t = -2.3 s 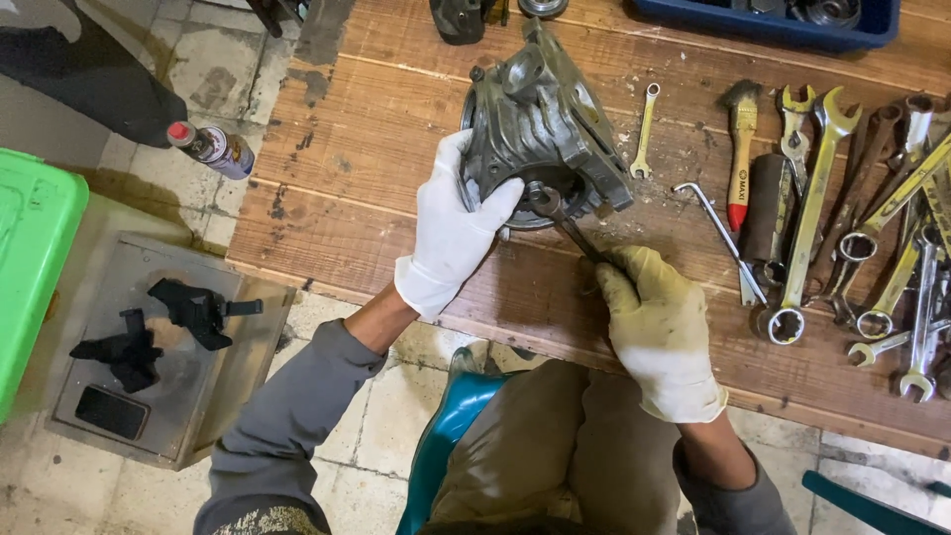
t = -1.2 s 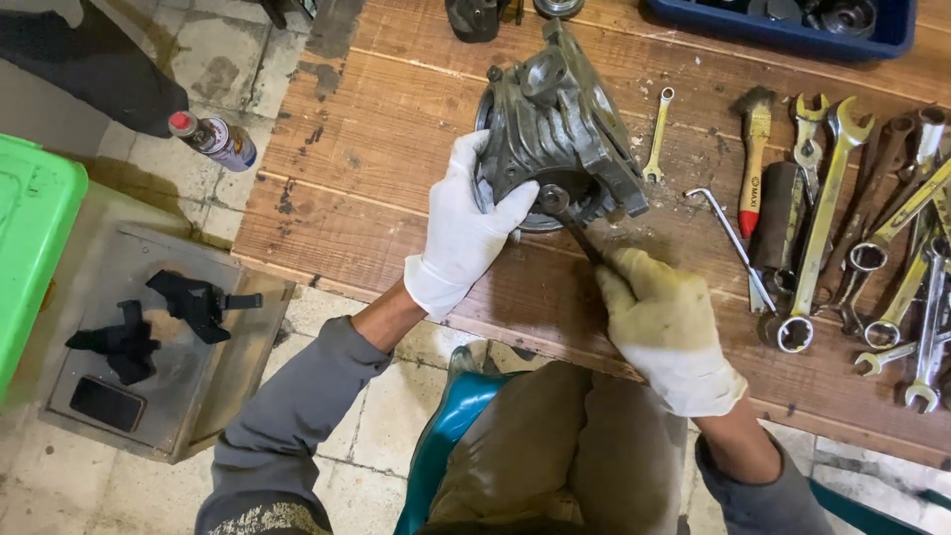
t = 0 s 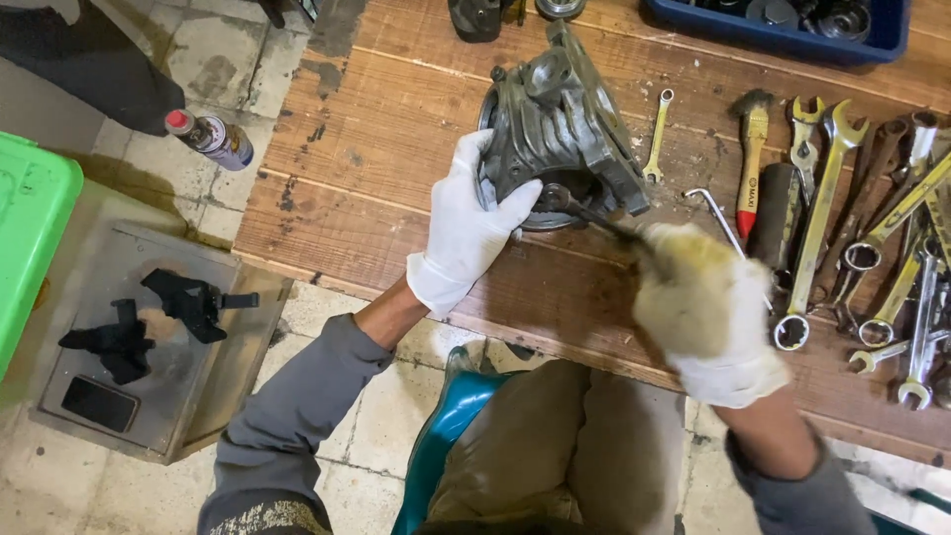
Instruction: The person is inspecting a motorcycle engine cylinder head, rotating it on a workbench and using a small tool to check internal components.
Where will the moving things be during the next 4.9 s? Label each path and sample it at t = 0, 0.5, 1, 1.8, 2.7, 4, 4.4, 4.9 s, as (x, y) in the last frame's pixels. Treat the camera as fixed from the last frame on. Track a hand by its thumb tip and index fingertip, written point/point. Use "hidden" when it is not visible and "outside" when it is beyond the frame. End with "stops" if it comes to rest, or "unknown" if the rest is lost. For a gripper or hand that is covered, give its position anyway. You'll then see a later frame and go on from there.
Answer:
dark combination wrench: (624, 233) (656, 230) (633, 196) (652, 238) (624, 195) (617, 240) (642, 266) (654, 271)
right hand: (656, 246)/(641, 267) (706, 234)/(684, 239) (735, 223)/(699, 227) (700, 258)/(676, 250) (720, 224)/(691, 209) (638, 253)/(619, 243) (659, 274)/(659, 274) (663, 279)/(679, 265)

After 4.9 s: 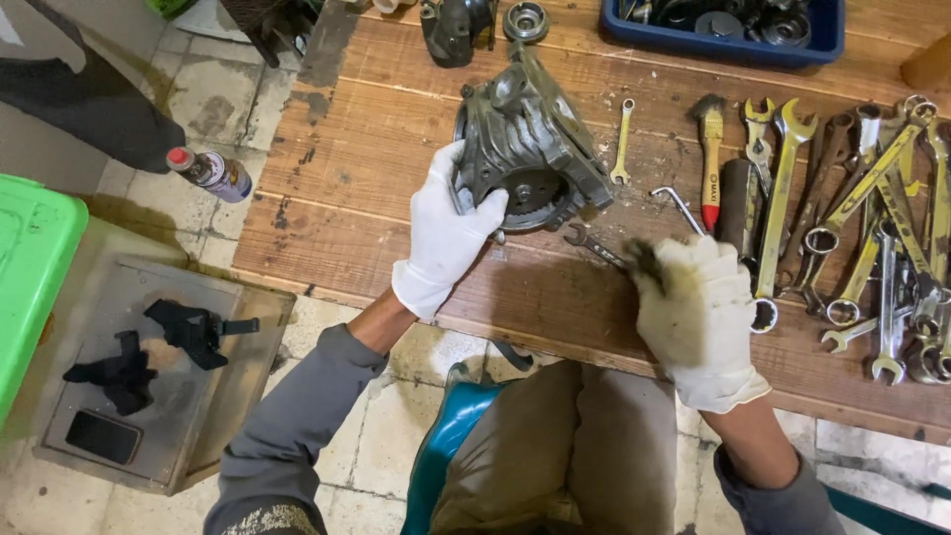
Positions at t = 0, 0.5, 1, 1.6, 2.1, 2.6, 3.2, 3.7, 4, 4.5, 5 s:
grey finned engine cylinder head: (528, 143) (529, 144) (528, 166) (551, 148) (539, 147) stops
dark combination wrench: (624, 265) (662, 264) (662, 264) hidden hidden hidden hidden hidden hidden hidden hidden
left hand: (497, 196)/(470, 150) (486, 187)/(471, 132) (467, 187)/(507, 111) (498, 134)/(501, 94) (497, 143)/(495, 105) (488, 132)/(494, 109) (497, 135)/(499, 105) (493, 141)/(498, 103) (505, 152)/(506, 103) stops
right hand: (638, 276)/(652, 260) (568, 227)/(595, 172) (620, 157)/(659, 79) (567, 117)/(589, 60) (552, 115)/(573, 64) (555, 117)/(572, 66) (555, 121)/(570, 67) (553, 117)/(570, 68) (557, 119)/(573, 63) (559, 141)/(576, 67) (560, 146)/(580, 71)

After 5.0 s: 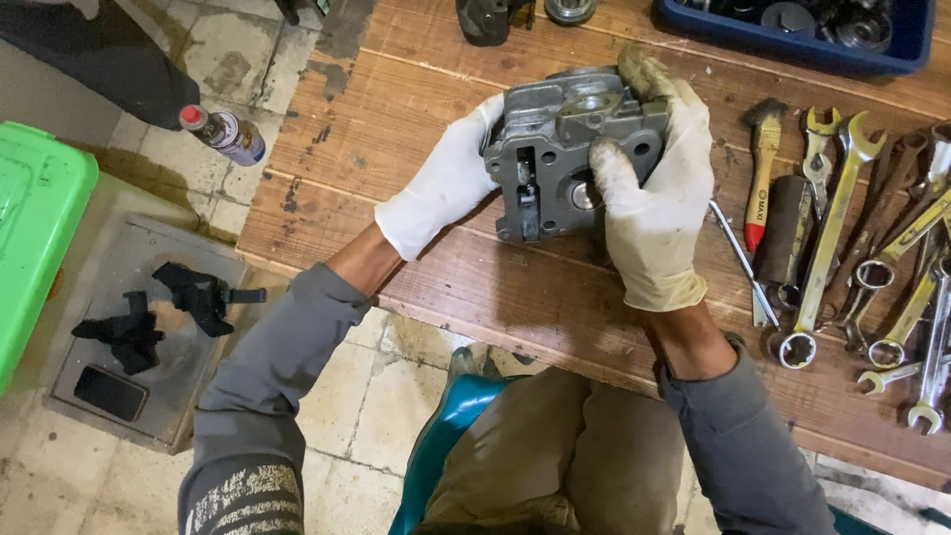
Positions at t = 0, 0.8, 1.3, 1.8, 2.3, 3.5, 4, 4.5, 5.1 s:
left hand: (540, 156)/(543, 97) (519, 118)/(535, 95) (536, 140)/(544, 95) (536, 143)/(545, 96) (525, 149)/(543, 95) (546, 155)/(548, 86) (537, 141)/(547, 90) (524, 117)/(543, 91) (533, 156)/(546, 90)
right hand: (602, 155)/(637, 71) (611, 159)/(639, 71) (608, 159)/(639, 70) (605, 157)/(635, 70) (605, 156)/(633, 72) (602, 152)/(630, 69) (598, 143)/(635, 73) (602, 147)/(636, 70) (588, 142)/(623, 71)

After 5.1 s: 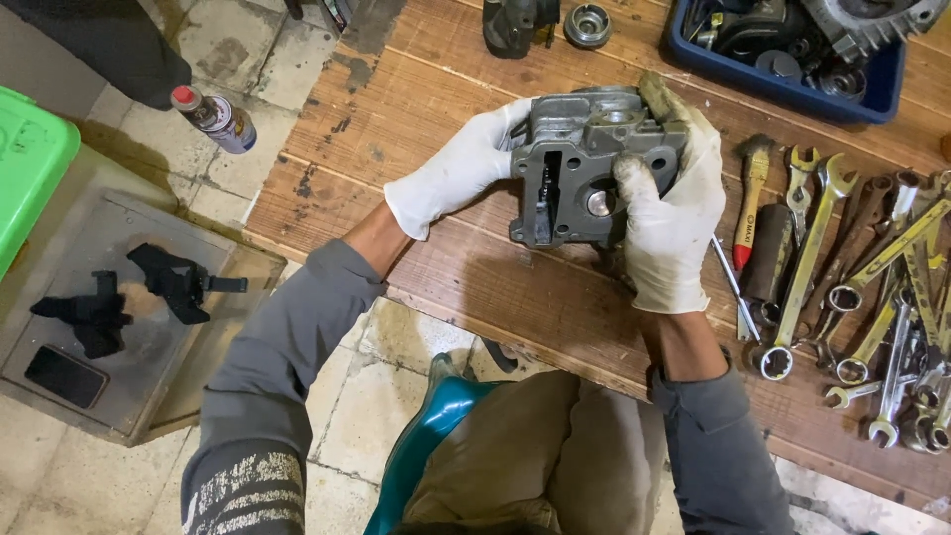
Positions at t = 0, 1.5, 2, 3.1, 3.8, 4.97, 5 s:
left hand: (558, 162)/(571, 103) (560, 166)/(570, 102) (553, 132)/(573, 103) (545, 135)/(569, 107) (549, 148)/(567, 107) (552, 162)/(567, 104) (553, 168)/(567, 104)

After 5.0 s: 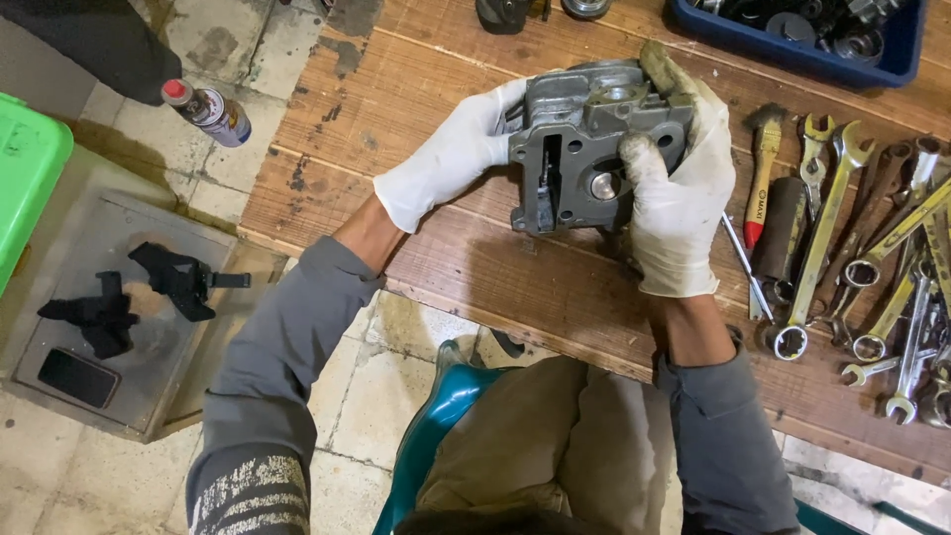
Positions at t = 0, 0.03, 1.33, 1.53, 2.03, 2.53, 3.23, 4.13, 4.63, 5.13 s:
left hand: (552, 143)/(566, 81) (553, 150)/(566, 80) (546, 115)/(562, 87) (547, 126)/(564, 84) (547, 124)/(565, 88) (556, 154)/(567, 84) (544, 107)/(562, 84) (546, 110)/(562, 88) (543, 105)/(561, 85) (541, 115)/(558, 89)

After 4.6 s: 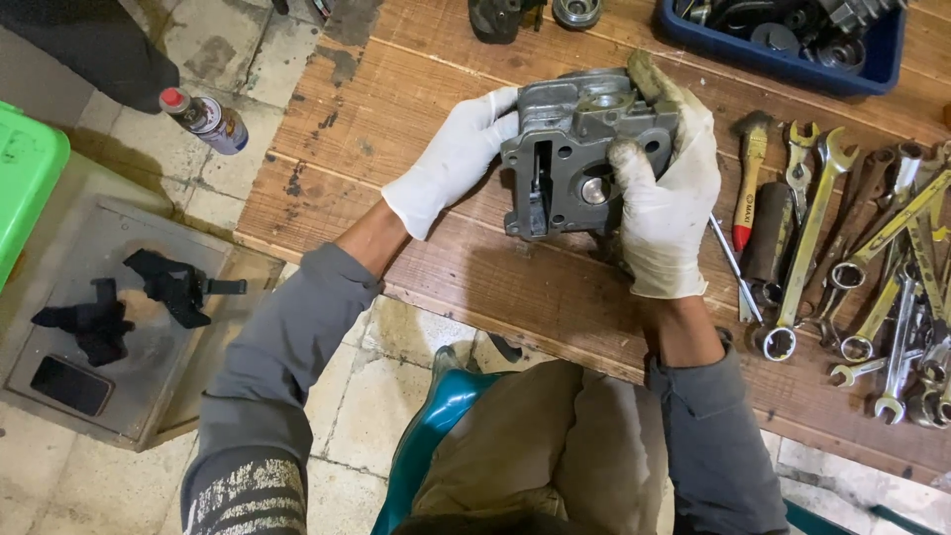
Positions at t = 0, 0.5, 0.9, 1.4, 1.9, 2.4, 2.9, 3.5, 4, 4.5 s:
grey finned engine cylinder head: (588, 152) (587, 154) (589, 153) (589, 152) (614, 150) (612, 144) (622, 144) (615, 142) (624, 141) (624, 136)
left hand: (535, 113)/(552, 94) (533, 122)/(550, 97) (538, 115)/(552, 95) (534, 118)/(552, 95) (542, 136)/(558, 68) (563, 175)/(564, 66) (576, 161)/(565, 66) (565, 148)/(554, 72) (568, 136)/(560, 69) (577, 140)/(565, 64)
right hand: (617, 137)/(650, 72) (615, 136)/(650, 77) (615, 137)/(652, 75) (617, 141)/(653, 76) (657, 117)/(681, 63) (657, 114)/(679, 66) (673, 117)/(687, 64) (669, 121)/(682, 61) (687, 105)/(686, 62) (699, 108)/(677, 78)

